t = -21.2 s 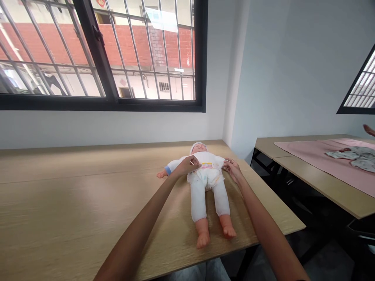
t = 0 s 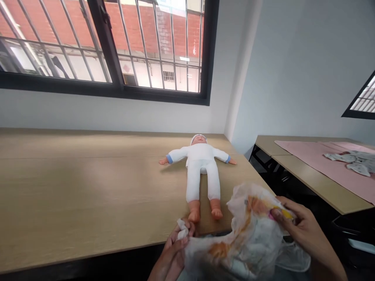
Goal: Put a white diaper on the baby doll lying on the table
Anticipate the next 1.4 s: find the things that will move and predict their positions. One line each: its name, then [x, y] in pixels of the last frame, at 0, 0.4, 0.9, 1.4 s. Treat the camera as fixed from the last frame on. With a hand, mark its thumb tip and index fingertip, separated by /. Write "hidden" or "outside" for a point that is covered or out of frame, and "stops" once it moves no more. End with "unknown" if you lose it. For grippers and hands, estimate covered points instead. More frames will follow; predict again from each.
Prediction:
white diaper with orange and yellow print: [249, 237] [249, 224] [250, 217] [252, 216]
left hand: [187, 239]/[189, 228] [188, 226]/[188, 210] [185, 216]/[183, 213] [179, 221]/[174, 218]
right hand: [270, 213]/[267, 214] [275, 191]/[272, 191] [276, 186]/[273, 182] [279, 190]/[276, 188]

